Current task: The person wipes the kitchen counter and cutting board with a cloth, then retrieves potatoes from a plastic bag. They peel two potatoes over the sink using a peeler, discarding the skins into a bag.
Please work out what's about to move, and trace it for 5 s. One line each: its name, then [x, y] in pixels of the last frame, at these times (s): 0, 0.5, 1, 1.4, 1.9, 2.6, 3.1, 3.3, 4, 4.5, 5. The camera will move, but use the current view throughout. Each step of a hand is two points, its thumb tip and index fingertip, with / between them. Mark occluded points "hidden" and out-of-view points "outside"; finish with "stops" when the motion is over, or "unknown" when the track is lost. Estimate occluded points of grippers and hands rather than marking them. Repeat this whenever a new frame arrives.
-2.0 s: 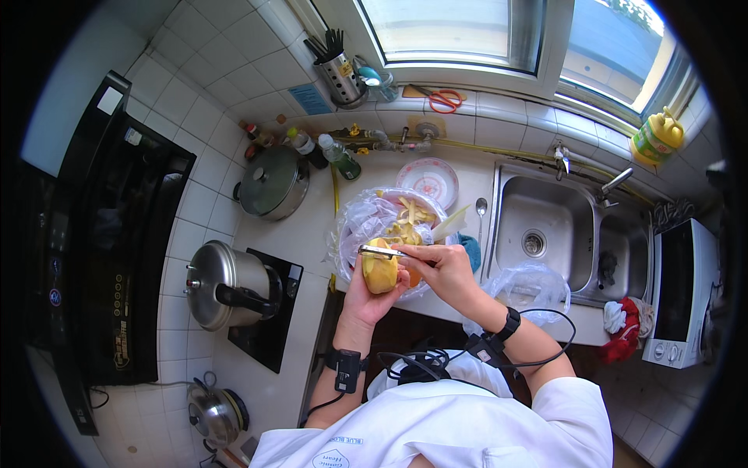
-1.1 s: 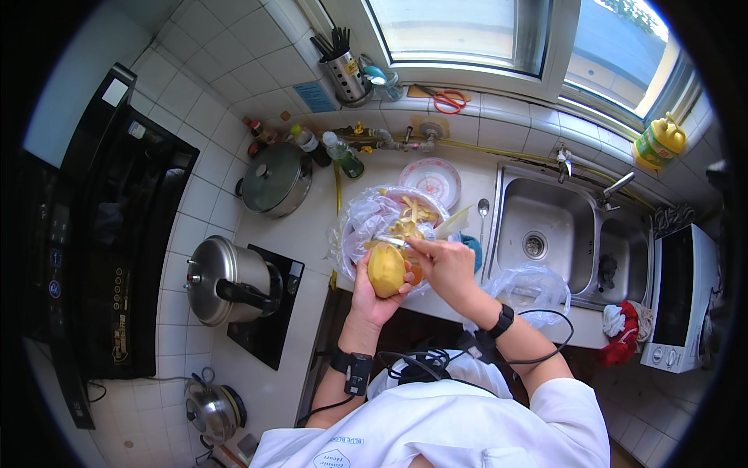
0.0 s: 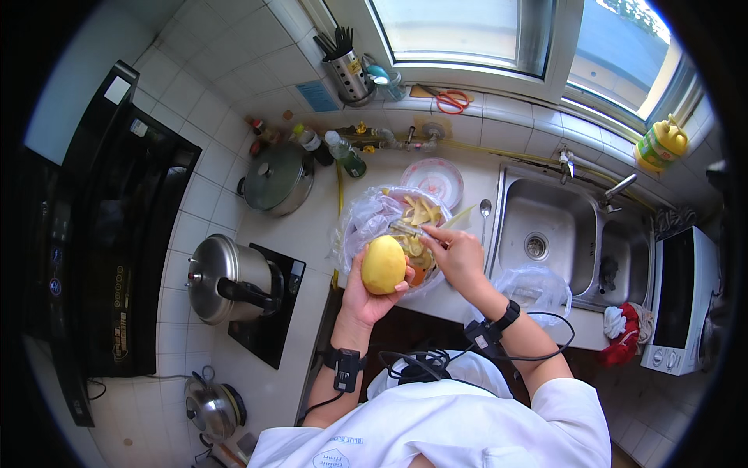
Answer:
metal peeler: [411, 230] [397, 228] [387, 239] [395, 250] [410, 237] [402, 248] [399, 249] [385, 261] [405, 229] [396, 236] [402, 236]
left hand: [364, 246]/[396, 247] [371, 240]/[393, 243] [355, 243]/[395, 238] [406, 281]/[401, 258] [400, 286]/[396, 257] [399, 285]/[394, 255] [393, 279]/[390, 250] [389, 280]/[393, 252] [388, 270]/[383, 244] [393, 264]/[382, 243] [393, 264]/[378, 240]
right hand: [424, 241]/[428, 229] [399, 266]/[404, 248] [386, 279]/[405, 257] [407, 261]/[409, 258] [423, 248]/[428, 244] [411, 257]/[415, 253] [412, 257]/[415, 252] [404, 270]/[405, 259] [421, 239]/[427, 238] [411, 247]/[418, 243] [414, 245]/[421, 242]

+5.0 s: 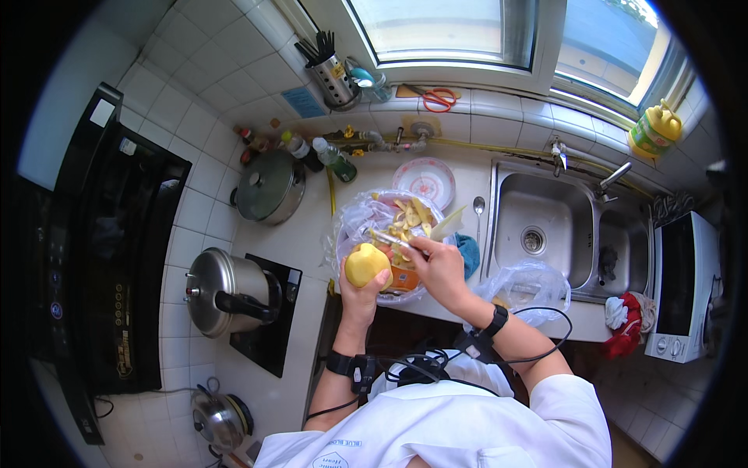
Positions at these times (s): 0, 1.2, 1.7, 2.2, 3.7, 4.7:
metal peeler: [394, 241] [380, 245] [386, 252] [379, 258] [381, 253] [390, 247]
left hand: [386, 270]/[370, 246] [357, 281]/[386, 254] [391, 283]/[393, 254] [399, 277]/[392, 257] [385, 278]/[369, 255] [396, 284]/[378, 257]
right hand: [407, 249]/[413, 246] [397, 259]/[393, 254] [396, 266]/[399, 253] [396, 266]/[404, 262] [398, 262]/[406, 254] [403, 253]/[412, 251]

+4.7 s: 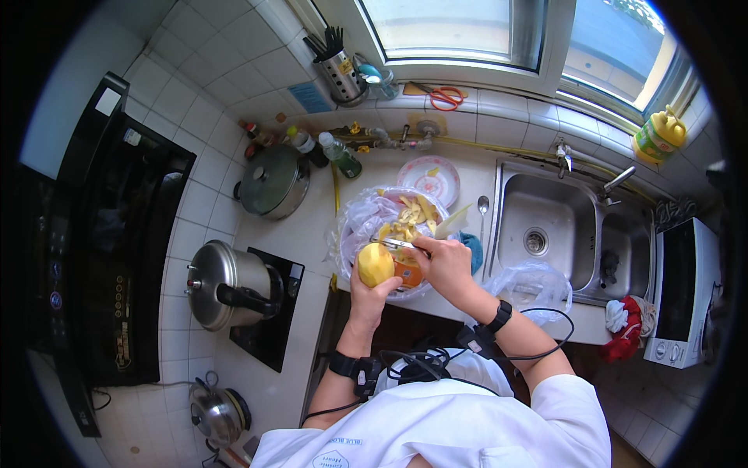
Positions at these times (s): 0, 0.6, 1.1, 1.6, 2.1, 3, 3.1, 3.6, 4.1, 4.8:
oval yellow potato: [375, 264] [377, 266] [373, 266] [369, 266] [372, 270] [352, 267] [350, 266] [373, 265] [369, 268] [375, 240]
metal peeler: [395, 243] [386, 244] [382, 255] [407, 234] [409, 238] [405, 232] [405, 232] [386, 257] [408, 232] [540, 259]
left hand: [399, 280]/[382, 253] [395, 276]/[376, 246] [387, 275]/[377, 248] [376, 276]/[376, 252] [367, 267]/[381, 255] [334, 258]/[373, 249] [333, 257]/[371, 247] [378, 270]/[375, 249] [381, 286]/[365, 256] [373, 227]/[380, 225]
right hand: [408, 250]/[416, 248] [400, 257]/[408, 254] [401, 260]/[408, 258] [420, 244]/[428, 242] [419, 244]/[429, 242] [419, 241]/[425, 243] [419, 241]/[425, 243] [408, 265]/[414, 259] [422, 240]/[432, 240] [518, 271]/[531, 286]

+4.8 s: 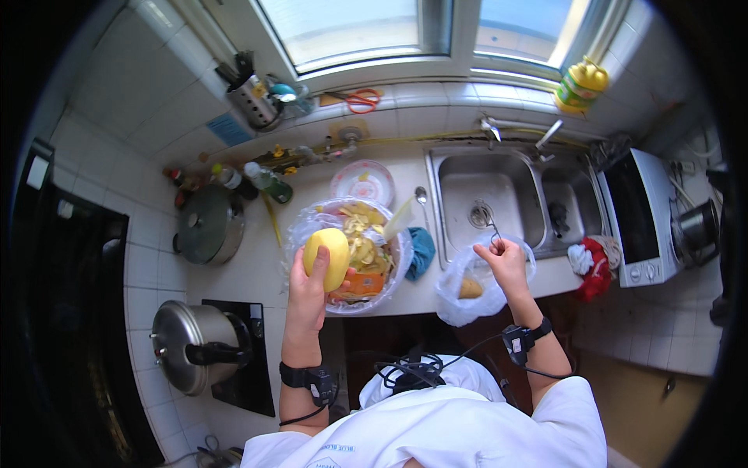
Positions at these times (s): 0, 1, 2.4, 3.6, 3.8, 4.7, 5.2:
oval yellow potato: [326, 259] [394, 184] [407, 170] stops
long potato: [469, 288] [469, 288] [469, 288] [368, 271] [354, 278] [336, 293] [326, 284]
metal peeler: [492, 230] [520, 243] [484, 251] [456, 221] [397, 252] [354, 252] [360, 241]
translucent plastic potato bag: [482, 281] [482, 281] [485, 274] [488, 265] stops
left hand: [322, 245]/[328, 242] [386, 172]/[376, 176] [463, 286]/[467, 279] [349, 267]/[378, 252] [327, 273]/[356, 259] [313, 291]/[340, 276] [302, 283]/[329, 269]
right hand: [474, 248]/[491, 258] [520, 263]/[531, 264] [497, 273]/[506, 266] [473, 245]/[476, 245] [424, 264]/[424, 261] [367, 255]/[371, 250] [374, 253]/[379, 246]

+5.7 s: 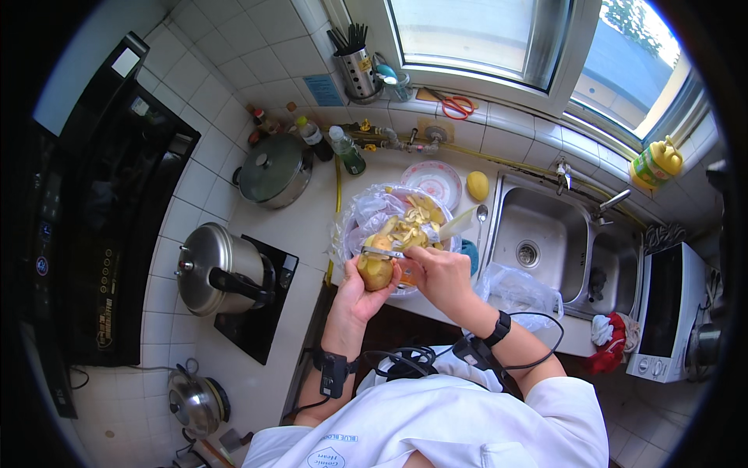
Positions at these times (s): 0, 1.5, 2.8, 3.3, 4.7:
metal peeler: [387, 253] [415, 230] [407, 242] [398, 239] [390, 249]
right hand: [403, 263]/[410, 260] [429, 239]/[435, 234] [426, 251]/[429, 243] [414, 249]/[418, 243] [409, 258]/[411, 250]

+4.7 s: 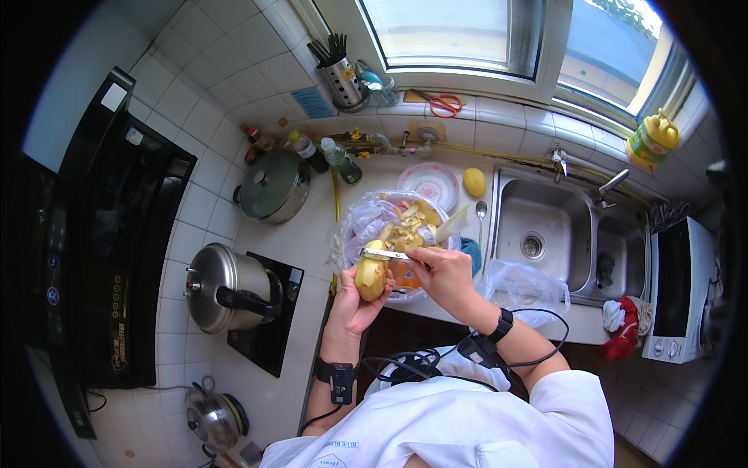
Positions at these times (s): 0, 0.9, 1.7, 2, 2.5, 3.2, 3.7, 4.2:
long potato: [372, 270] [374, 261] [377, 263] [380, 260] [374, 265] [369, 265] [367, 262] [373, 254]
metal peeler: [387, 255] [398, 248] [410, 236] [391, 263] [419, 231] [418, 232] [401, 243] [386, 270]
left hand: [352, 260]/[379, 260] [360, 252]/[383, 250] [361, 253]/[385, 253] [361, 251]/[382, 250] [360, 255]/[388, 255] [351, 251]/[383, 255] [350, 246]/[375, 241] [352, 243]/[380, 239]
right hand: [407, 263]/[409, 254] [420, 258]/[421, 248] [424, 248]/[430, 242] [414, 269]/[416, 259] [429, 241]/[436, 235] [431, 243]/[439, 237] [420, 251]/[423, 248] [410, 272]/[410, 262]

